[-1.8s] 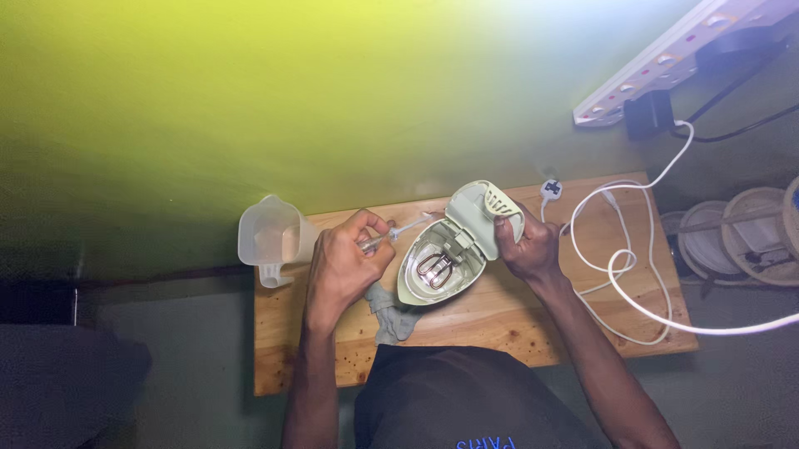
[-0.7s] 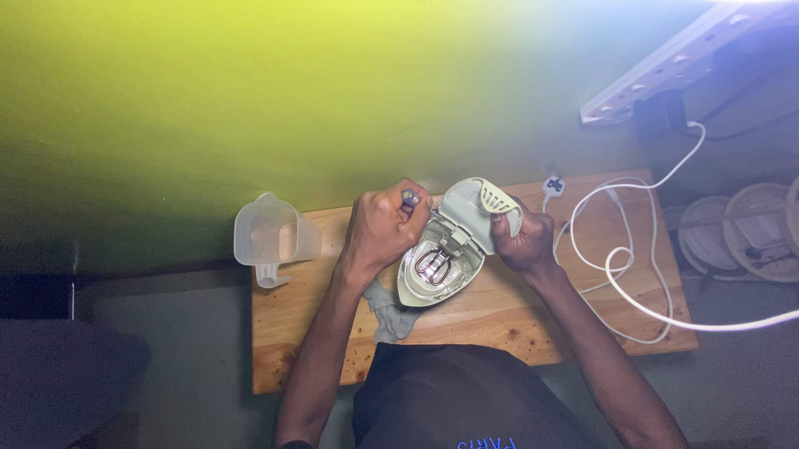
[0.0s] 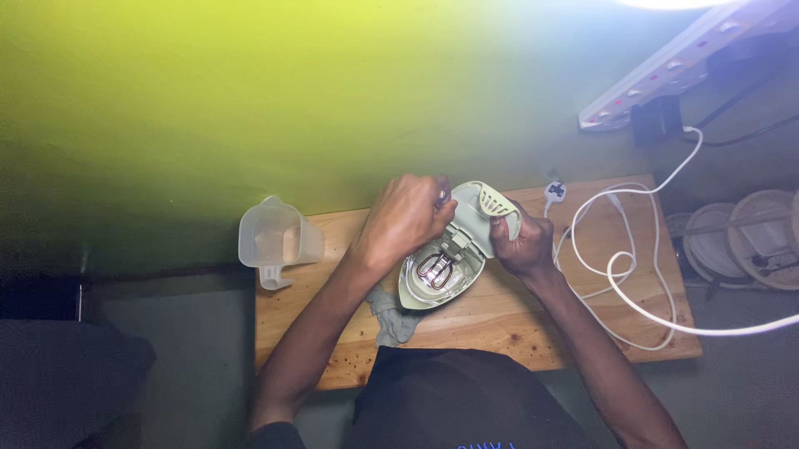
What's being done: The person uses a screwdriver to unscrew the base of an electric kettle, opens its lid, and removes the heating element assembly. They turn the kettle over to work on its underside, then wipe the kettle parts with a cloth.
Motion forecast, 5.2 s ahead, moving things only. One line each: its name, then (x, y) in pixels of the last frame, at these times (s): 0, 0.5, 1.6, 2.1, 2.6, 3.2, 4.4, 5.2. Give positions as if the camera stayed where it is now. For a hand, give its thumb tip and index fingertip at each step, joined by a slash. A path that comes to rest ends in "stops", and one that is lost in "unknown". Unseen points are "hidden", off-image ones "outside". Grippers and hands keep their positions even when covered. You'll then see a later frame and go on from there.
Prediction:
left hand: (453, 201)/(444, 195) (450, 199)/(448, 200) (451, 197)/(439, 178) (454, 203)/(455, 189) (463, 195)/(454, 193) (462, 210)/(468, 181) (458, 200)/(458, 177) (462, 190)/(455, 169)

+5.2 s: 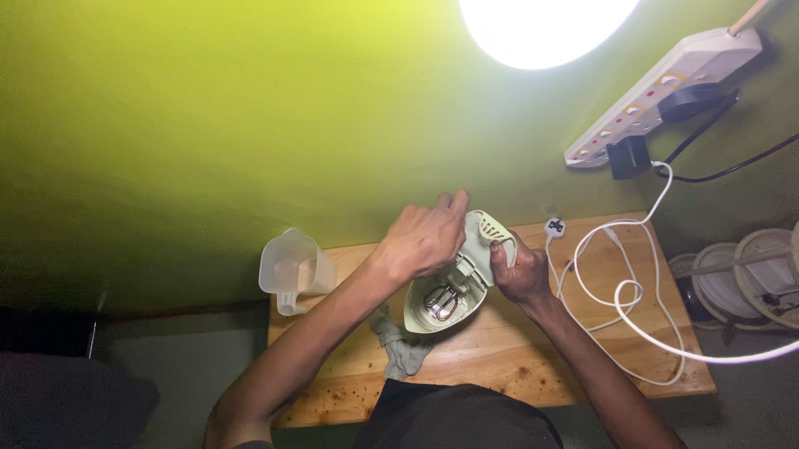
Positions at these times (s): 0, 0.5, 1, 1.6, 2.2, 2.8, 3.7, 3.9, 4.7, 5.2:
left hand: (463, 225)/(455, 206) (477, 228)/(455, 213) (461, 223)/(456, 218) (472, 227)/(459, 220) (465, 214)/(454, 199) (469, 224)/(457, 216) (464, 222)/(455, 215) (473, 225)/(454, 219) (464, 214)/(451, 211) (468, 203)/(446, 219)

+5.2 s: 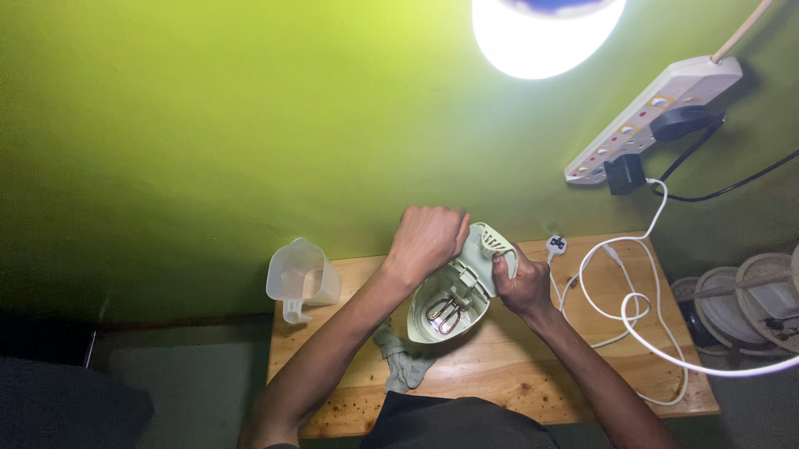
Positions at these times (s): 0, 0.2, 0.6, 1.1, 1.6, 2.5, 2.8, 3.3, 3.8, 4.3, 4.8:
clear-handled screwdriver: hidden hidden hidden hidden hidden hidden hidden (453, 231) (426, 240) (401, 251) (400, 256)
left hand: (472, 218)/(450, 233) (484, 230)/(469, 215) (473, 226)/(455, 221) (463, 223)/(451, 221) (473, 232)/(465, 219) (461, 228)/(444, 216) (468, 221)/(445, 226) (475, 231)/(447, 232) (429, 211)/(420, 240) (385, 235)/(392, 247) (382, 242)/(392, 251)

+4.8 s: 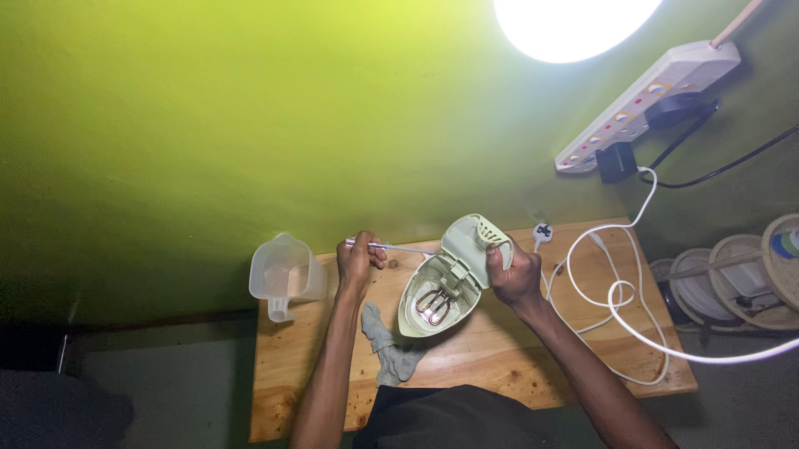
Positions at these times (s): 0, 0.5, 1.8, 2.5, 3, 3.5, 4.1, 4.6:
clear-handled screwdriver: (387, 247) (399, 259) (384, 265) (418, 254) (425, 250) (410, 248) (418, 249) (420, 250)
left hand: (368, 234)/(378, 243) (375, 247)/(379, 252) (404, 246)/(407, 254) (440, 260)/(435, 262) (439, 262)/(425, 264) (432, 258)/(434, 259) (434, 262)/(426, 268) (435, 263)/(426, 267)
right hand: (490, 245)/(489, 239) (489, 249)/(488, 240) (489, 250)/(489, 242) (485, 251)/(485, 241) (478, 253)/(481, 241) stops

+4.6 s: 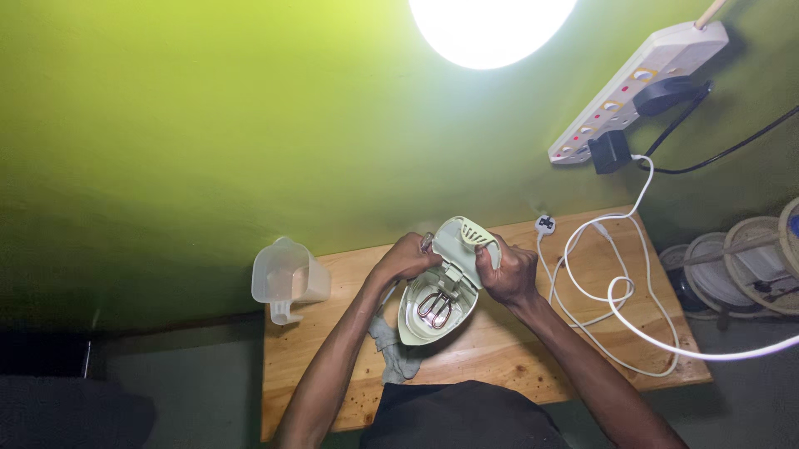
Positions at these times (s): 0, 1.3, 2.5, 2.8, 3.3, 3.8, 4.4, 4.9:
pale green electric kettle: (444, 293) (472, 274) (476, 271) (476, 268) (446, 267) (444, 272) stops
clear-handled screwdriver: (423, 247) (388, 262) (368, 247) (379, 236) (394, 251) (419, 235) (431, 239) (452, 225)
left hand: (439, 259)/(430, 263) (397, 266)/(391, 272) (381, 244)/(380, 247) (396, 232)/(398, 236) (384, 221)/(402, 234) (437, 228)/(433, 229) (448, 233)/(442, 233) (469, 223)/(450, 226)
right hand: (478, 245)/(481, 238) (511, 228)/(512, 221) (522, 265)/(517, 251) (521, 251)/(507, 248) (475, 227)/(464, 232) (459, 259)/(469, 234) (472, 246)/(460, 240) (470, 249)/(457, 243)

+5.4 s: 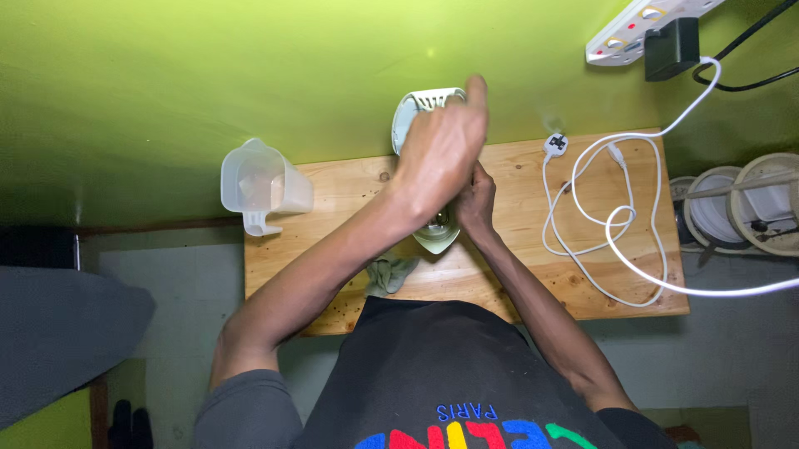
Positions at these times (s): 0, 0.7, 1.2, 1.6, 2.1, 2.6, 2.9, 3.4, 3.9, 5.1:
left hand: (461, 123)/(464, 99) (466, 130)/(456, 117) (483, 115)/(478, 119) (486, 132)/(491, 99) (484, 120)/(479, 113) (499, 133)/(473, 132) (483, 123)/(490, 105) (494, 119)/(452, 113) (482, 113)/(479, 102) (506, 109)/(477, 109)
right hand: (458, 164)/(452, 166) (456, 165)/(454, 156) (440, 169)/(454, 160) (434, 175)/(450, 172) (440, 174)/(456, 156) (441, 174)/(455, 163) (448, 169)/(456, 156) (456, 164)/(460, 147) (451, 169)/(460, 154) (440, 173)/(458, 150)

